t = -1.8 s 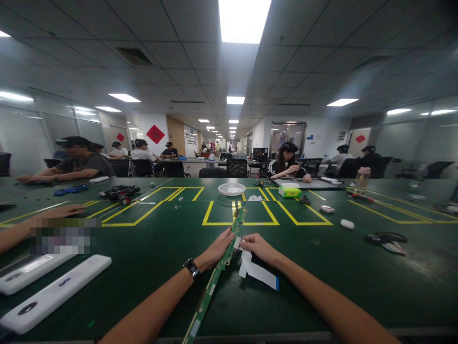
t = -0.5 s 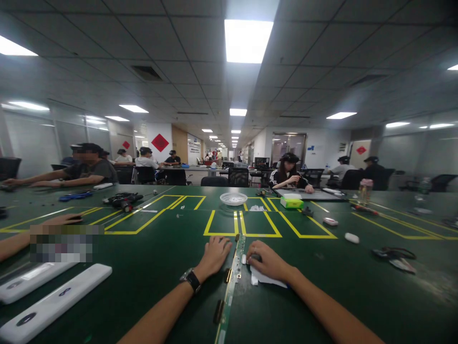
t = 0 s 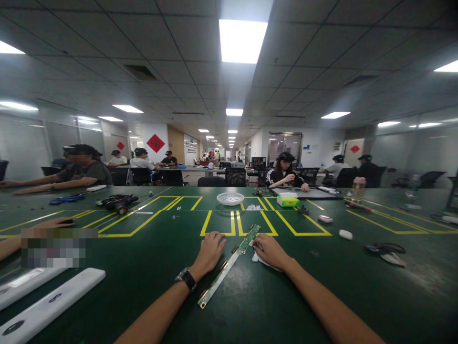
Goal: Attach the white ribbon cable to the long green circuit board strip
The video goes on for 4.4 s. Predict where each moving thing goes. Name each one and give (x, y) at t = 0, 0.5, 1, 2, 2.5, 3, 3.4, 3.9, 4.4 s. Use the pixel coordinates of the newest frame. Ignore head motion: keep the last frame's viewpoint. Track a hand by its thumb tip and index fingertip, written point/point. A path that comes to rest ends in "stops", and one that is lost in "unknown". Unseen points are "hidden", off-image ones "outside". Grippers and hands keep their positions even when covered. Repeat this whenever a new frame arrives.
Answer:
long green circuit board strip: (232, 261) (229, 267) (223, 272) (226, 266) (226, 271) (216, 279) (230, 258) (231, 256) (229, 251)
white ribbon cable with blue end: (260, 261) (259, 264) (250, 272) (256, 267) (255, 265) (244, 280) (259, 260) (259, 259) (254, 267)
right hand: (257, 246)/(253, 247) (253, 250)/(248, 250) (243, 258)/(237, 258) (252, 251)/(246, 251) (251, 252)/(245, 252) (236, 265)/(230, 265) (254, 247)/(250, 247) (256, 245)/(252, 245) (248, 251)/(243, 251)

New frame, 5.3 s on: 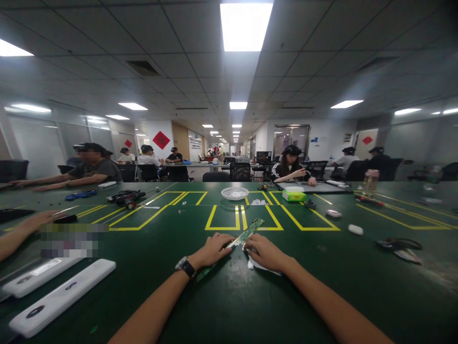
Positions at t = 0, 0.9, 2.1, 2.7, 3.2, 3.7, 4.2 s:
long green circuit board strip: (233, 246) (233, 270) (223, 263) stops
white ribbon cable with blue end: (258, 266) (259, 269) (254, 277) stops
left hand: (231, 248)/(235, 241) (241, 258)/(243, 242) (237, 234)/(238, 234) stops
right hand: (251, 252)/(245, 252) (249, 254)/(250, 245) (242, 244)/(246, 252) stops

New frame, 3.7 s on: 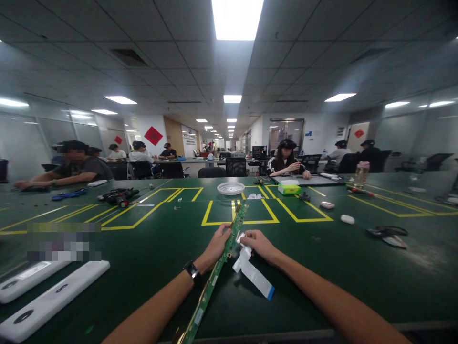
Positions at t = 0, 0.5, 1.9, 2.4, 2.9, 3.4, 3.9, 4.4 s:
long green circuit board strip: (223, 258) (223, 258) (224, 257) (224, 257) (224, 262) (224, 262) (222, 262) (235, 254)
white ribbon cable with blue end: (250, 270) (250, 271) (251, 272) (251, 271) (258, 270) (258, 270) (256, 269) (268, 249)
left hand: (234, 228)/(235, 228) (234, 228)/(235, 229) (233, 228)/(235, 228) (233, 229)/(235, 229) (236, 233)/(241, 230) (237, 233)/(243, 230) (236, 232)/(241, 235) (222, 223)/(227, 224)
right hand: (239, 240)/(244, 245) (240, 240)/(244, 245) (240, 240)/(246, 244) (240, 240)/(246, 244) (240, 242)/(244, 247) (240, 242)/(243, 249) (240, 240)/(243, 248) (256, 227)/(260, 235)

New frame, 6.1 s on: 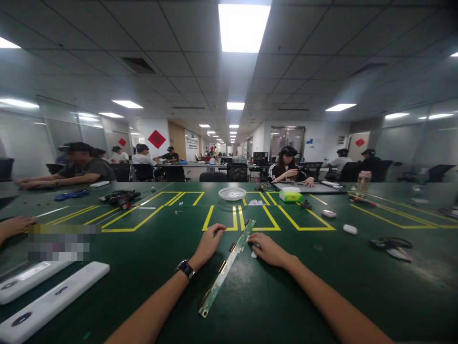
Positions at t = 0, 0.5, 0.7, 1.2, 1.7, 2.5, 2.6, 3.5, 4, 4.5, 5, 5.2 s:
long green circuit board strip: (231, 261) (245, 242) (229, 262) (239, 248) (247, 241) (240, 244) (230, 257) (239, 243) (234, 252) (263, 230) (238, 244) (254, 234)
white ribbon cable with blue end: (255, 254) (265, 244) (252, 256) (260, 248) (267, 244) (261, 247) (253, 254) (260, 247) (256, 253) (278, 238) (260, 246) (271, 242)
right hand: (255, 248)/(247, 242) (266, 239)/(261, 236) (253, 248)/(244, 244) (261, 243)/(255, 239) (267, 238)/(263, 236) (262, 241)/(258, 238) (254, 247)/(247, 242) (261, 241)/(257, 238) (256, 246)/(250, 242) (281, 233)/(281, 235) (262, 240)/(257, 237) (273, 236)/(271, 234)

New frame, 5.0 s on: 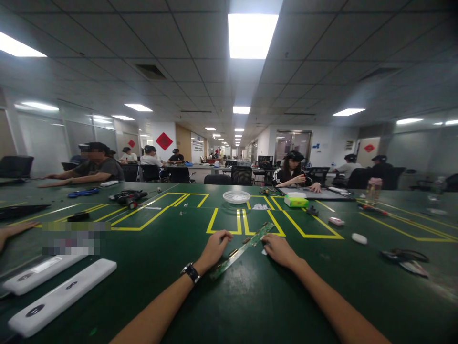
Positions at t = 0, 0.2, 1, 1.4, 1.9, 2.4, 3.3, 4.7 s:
long green circuit board strip: (243, 248) (258, 239) (243, 242) (230, 246) (232, 258) (233, 255) (229, 261) (227, 270)
white ribbon cable with blue end: (265, 252) (276, 248) (266, 252) (271, 250) (265, 254) (255, 263) (264, 271) (263, 275)
left hand: (228, 237)/(233, 239) (229, 238)/(234, 241) (229, 238)/(234, 241) (231, 241)/(235, 242) (235, 247)/(239, 245) (236, 258)/(240, 244) (240, 261)/(237, 253) (243, 242)/(244, 241)
right hand: (267, 246)/(262, 242) (278, 242)/(276, 240) (267, 247)/(262, 243) (273, 244)/(270, 240) (266, 248)/(261, 243) (255, 257)/(246, 250) (255, 257)/(254, 250) (247, 247)/(251, 253)

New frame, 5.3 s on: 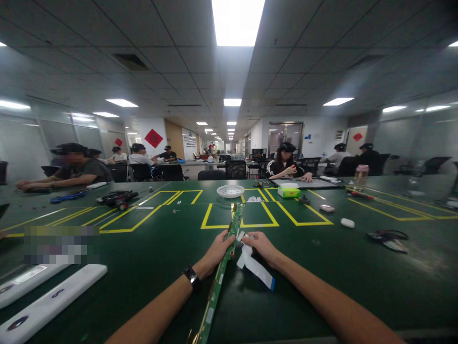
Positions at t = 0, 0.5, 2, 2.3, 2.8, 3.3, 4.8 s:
long green circuit board strip: (225, 262) (226, 261) (240, 240) (239, 241) (237, 240) (223, 261) (227, 254)
white ribbon cable with blue end: (253, 266) (255, 263) (268, 248) (259, 247) (255, 243) (245, 256) (250, 250)
left hand: (237, 235)/(237, 234) (237, 236)/(240, 237) (225, 228)/(225, 224) (229, 234)/(230, 227) (226, 230)/(229, 224) (226, 230)/(229, 227) (230, 236)/(234, 239)
right hand: (241, 238)/(247, 244) (242, 237)/(247, 243) (261, 228)/(264, 234) (256, 237)/(257, 235) (255, 238)/(253, 234) (244, 252)/(238, 244) (250, 246)/(244, 238)

